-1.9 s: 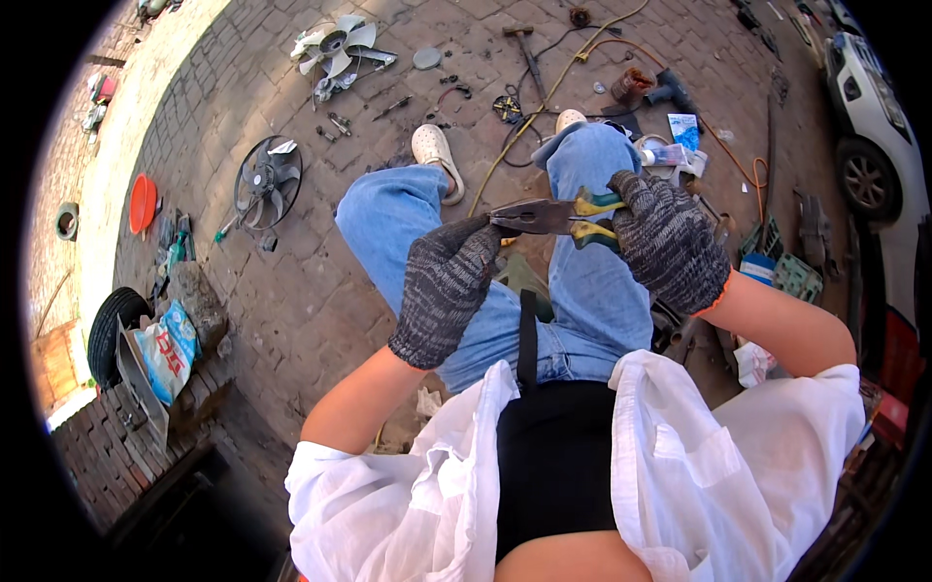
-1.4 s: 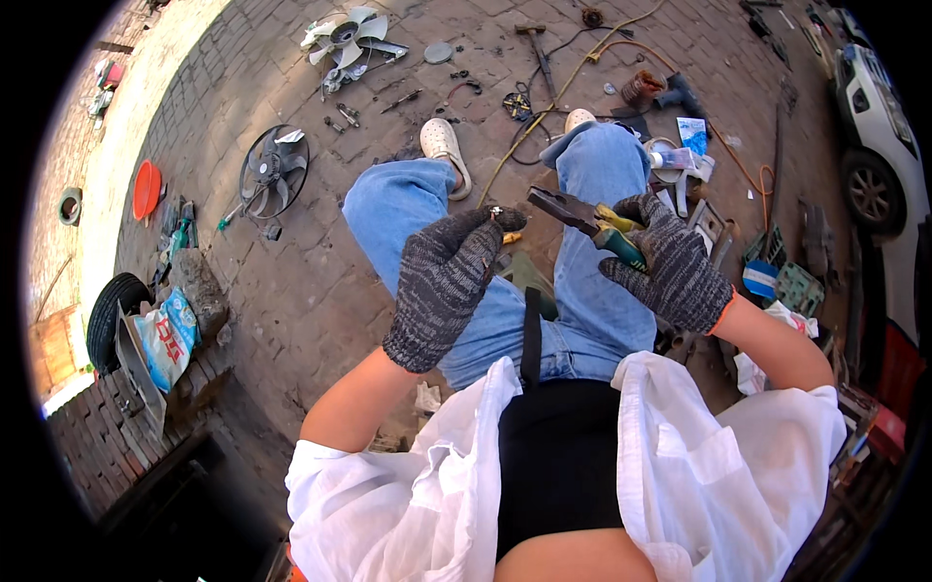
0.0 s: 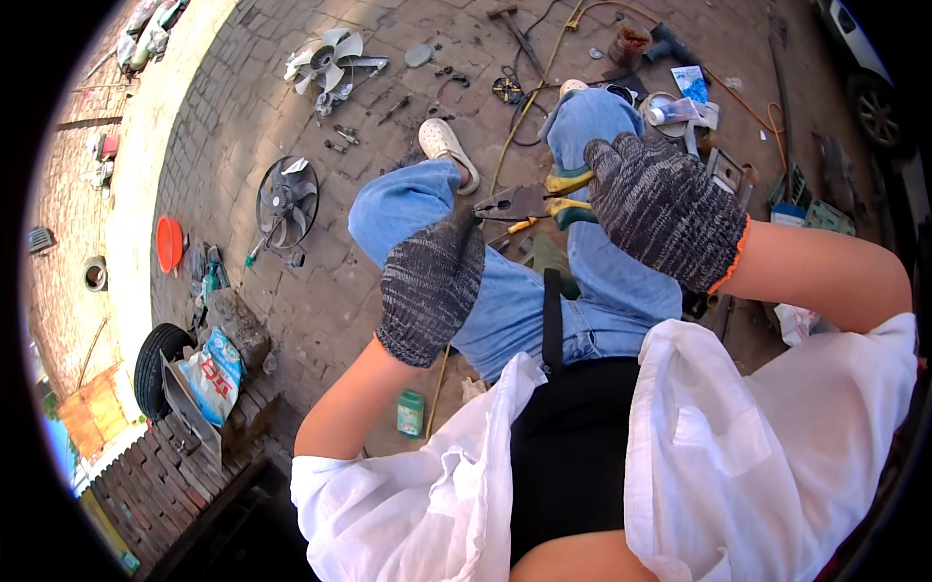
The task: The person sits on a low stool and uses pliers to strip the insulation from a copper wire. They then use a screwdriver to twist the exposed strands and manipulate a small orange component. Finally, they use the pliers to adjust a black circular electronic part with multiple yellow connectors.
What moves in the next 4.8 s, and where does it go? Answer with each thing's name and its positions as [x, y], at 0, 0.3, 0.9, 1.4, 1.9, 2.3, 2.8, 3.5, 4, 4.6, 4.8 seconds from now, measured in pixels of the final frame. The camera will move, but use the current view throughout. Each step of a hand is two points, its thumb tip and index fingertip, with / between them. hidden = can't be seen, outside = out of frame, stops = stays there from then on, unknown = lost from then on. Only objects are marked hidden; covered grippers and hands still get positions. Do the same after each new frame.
pliers with green and yellow handles: [553, 199] [595, 251] [631, 324] [579, 393] [626, 320] [627, 318] [623, 315] [605, 326] [613, 284] [596, 260] [606, 280]
left hand: [477, 236]/[475, 215] [492, 300]/[504, 281] [506, 370]/[519, 337] [573, 381]/[594, 351] [518, 339]/[518, 318] [518, 329]/[516, 309] [519, 324]/[527, 329] [486, 336]/[511, 343] [530, 282]/[520, 259] [517, 279]/[505, 262] [516, 296]/[505, 268]
right hand: [619, 202]/[618, 169] [639, 228]/[640, 205] [699, 314]/[693, 291] [637, 345]/[623, 319] [654, 343]/[642, 314] [647, 342]/[635, 304] [643, 324]/[631, 295] [602, 349]/[596, 333] [643, 300]/[645, 278] [634, 267]/[638, 251] [645, 285]/[647, 265]

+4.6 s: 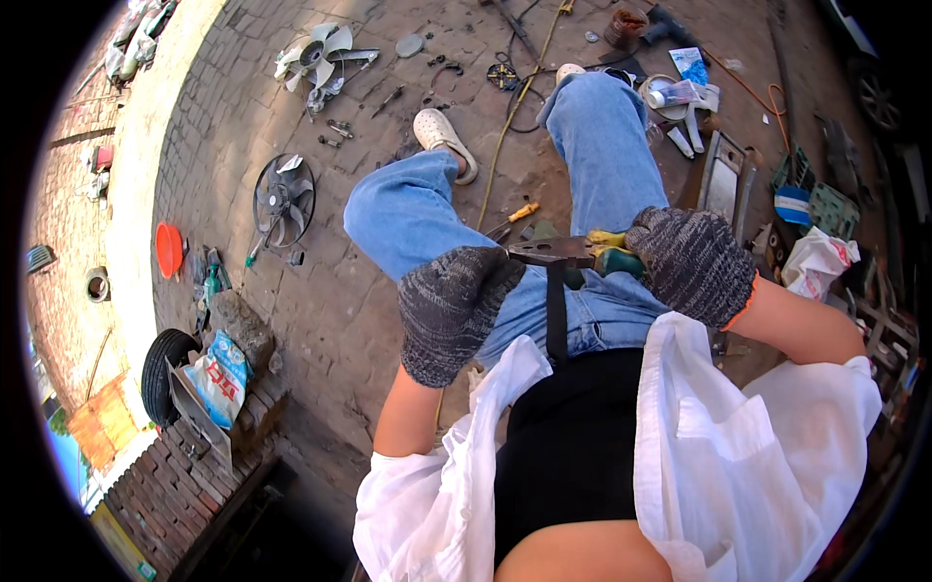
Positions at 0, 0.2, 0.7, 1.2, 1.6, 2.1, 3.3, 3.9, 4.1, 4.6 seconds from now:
pliers with green and yellow handles: [597, 250] [609, 272] [613, 292] [614, 277] [561, 182] [503, 158] [346, 105] [340, 103] [339, 107] [413, 95]
tangled copper wire piece: hidden hidden hidden hidden [486, 76] [424, 69] [334, 65] [329, 68] [323, 70] [386, 27]
thin screwdriver with black and yellow handle: hidden hidden hidden hidden hidden hidden [458, 247] [480, 199] [489, 181] [515, 128]
left hand: [516, 274]/[502, 257] [515, 293]/[503, 265] [513, 304]/[511, 276] [518, 282]/[525, 256] [405, 182]/[357, 175] [520, 155]/[528, 153] [349, 103]/[348, 113] [341, 100]/[342, 111] [343, 102]/[341, 118] [433, 96]/[433, 101]
right hand: [637, 258]/[640, 240] [650, 277]/[651, 256] [671, 299]/[671, 283] [665, 290]/[666, 268] [556, 206]/[563, 224] [525, 219]/[523, 176] [497, 253]/[497, 252] [452, 255]/[453, 258] [464, 242]/[465, 242] [521, 140]/[526, 146]

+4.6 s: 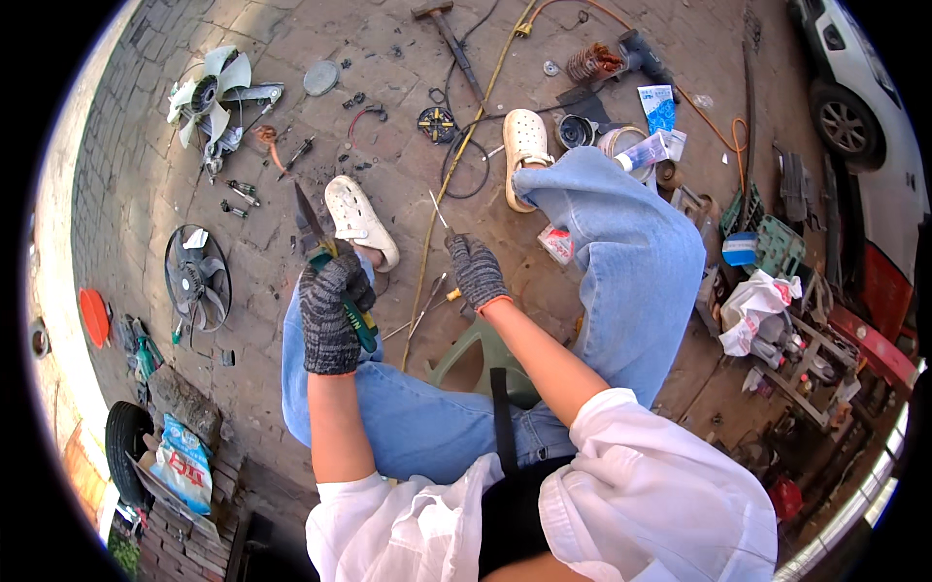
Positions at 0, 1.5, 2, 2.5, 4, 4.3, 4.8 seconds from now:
pliers with green and yellow handles: [323, 259] [455, 230] [449, 231] [450, 231] [455, 228] [452, 225] [445, 221]
tangled copper wire piece: [266, 140] [405, 186] [405, 188] [406, 187] [417, 164] stops
thin screwdriver with black and yellow handle: [444, 223] [443, 182] [446, 187] [437, 182] [448, 185] [444, 180] [444, 177]
left hand: [351, 262]/[351, 260] [462, 224]/[464, 225] [459, 227]/[459, 229] [459, 228]/[460, 229] [462, 222]/[459, 222] [460, 220]/[458, 224] [456, 214]/[443, 229]
right hand: [454, 244]/[458, 241] [456, 180]/[446, 176] [460, 186]/[458, 182] [448, 180]/[443, 177] [451, 182]/[453, 187] [445, 176]/[447, 180] [446, 175]/[454, 179]

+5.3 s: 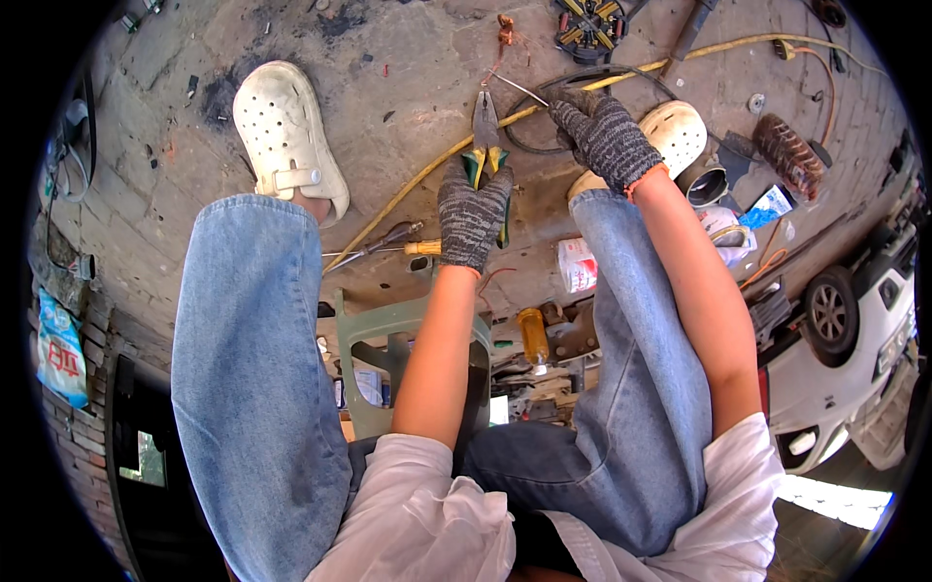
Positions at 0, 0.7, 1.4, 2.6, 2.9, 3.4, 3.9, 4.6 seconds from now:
pliers with green and yellow handles: [486, 157] [486, 152] [489, 155] [482, 154] [496, 174] [587, 220] [547, 189] [520, 155]
tangled copper wire piece: [504, 33] [502, 31] [493, 27] [503, 37] [569, 43] [583, 62] [518, 43] [479, 54]
thin screwdriver with black and yellow handle: [540, 100] [538, 99] [507, 138] [553, 98] [599, 104] [599, 104] [599, 104] [566, 112]
left hand: [504, 170]/[470, 160] [506, 159]/[498, 165] [487, 140]/[496, 150] [504, 168]/[493, 162] [522, 183]/[506, 172] [613, 255]/[605, 208] [576, 214]/[566, 196] [542, 167]/[537, 168]
right hand: [552, 110]/[552, 112] [547, 112]/[549, 107] [494, 183]/[500, 191] [558, 125]/[566, 100] [589, 116]/[611, 77] [655, 124]/[632, 121] [612, 97]/[592, 84] [592, 137]/[579, 109]

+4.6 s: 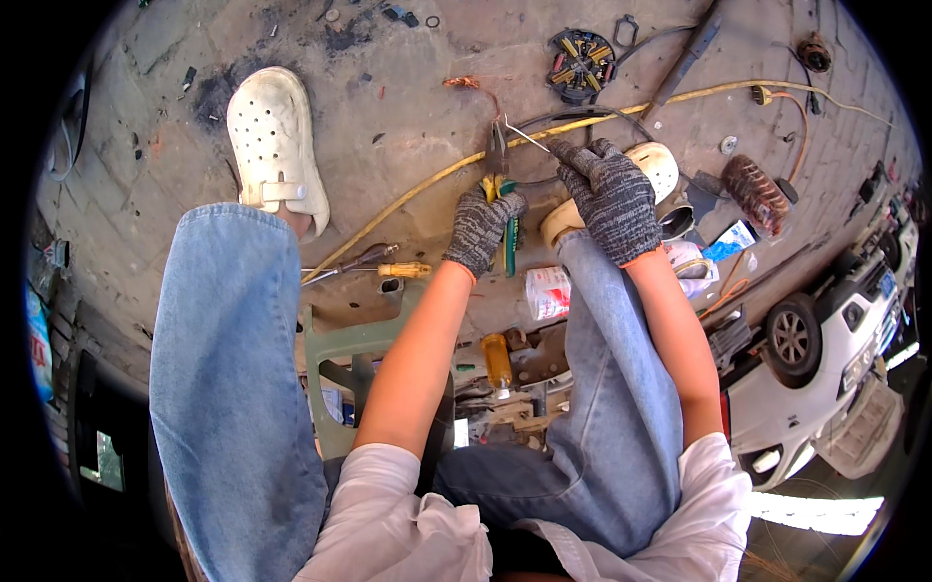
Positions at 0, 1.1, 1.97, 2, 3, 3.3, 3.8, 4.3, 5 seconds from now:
pliers with green and yellow handles: [498, 186] [492, 184] [490, 181] [489, 179] [529, 191] [596, 170] [650, 154] [710, 167] [628, 207]
tangled copper wire piece: [469, 84] [485, 75] [484, 72] [482, 69] [555, 40] [593, 105] [583, 91] [562, 85] [442, 300]
thin screwdriver with black and yellow handle: [548, 148] [545, 125] [516, 128] [515, 123] [568, 112] stops
left hand: [519, 200]/[513, 200] [507, 196]/[501, 194] [509, 191]/[503, 192] [509, 192]/[505, 193] [559, 216]/[549, 187] [530, 213]/[519, 183] [563, 67]/[539, 54] [553, 48]/[543, 41] [540, 155]/[541, 129]
right hand: [571, 174]/[561, 147] [570, 125]/[569, 115] [542, 159]/[541, 157] [539, 160]/[539, 159] [525, 224]/[533, 190] [577, 182]/[591, 169] [637, 184]/[622, 167] [673, 226]/[669, 186] [632, 283]/[621, 243]

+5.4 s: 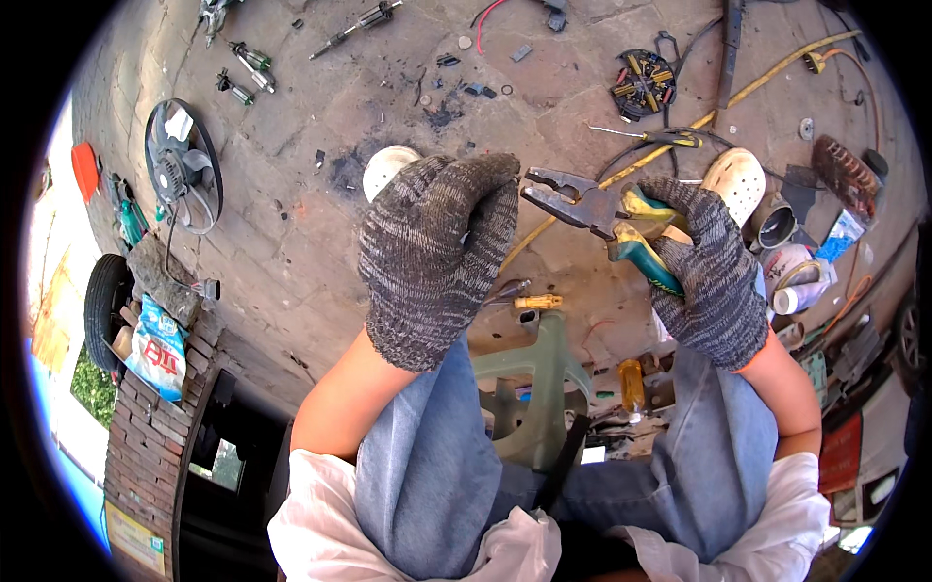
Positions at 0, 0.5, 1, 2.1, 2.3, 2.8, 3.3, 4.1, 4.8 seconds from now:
pliers with green and yellow handles: [623, 218] [598, 225] [606, 271] [618, 285] [620, 211] [605, 197] [534, 156] [509, 180] [559, 197]
tangled copper wire piece: hidden hidden hidden [521, 249] [490, 163] [501, 151] [479, 143] [485, 154] [516, 144]
left hand: [492, 193]/[500, 165] [468, 208]/[478, 181] [477, 251]/[488, 232] [486, 268]/[504, 238] [461, 196]/[456, 127] [441, 202]/[450, 182] [422, 201]/[422, 189] [413, 215]/[415, 207] [441, 225]/[446, 213]
right hand: [670, 269]/[647, 224] [650, 261]/[636, 226] [642, 309]/[619, 276] [633, 329]/[612, 310] [643, 266]/[626, 255] [637, 242]/[642, 216] [567, 192]/[573, 172] [542, 206]/[552, 199] [581, 236]/[588, 214]

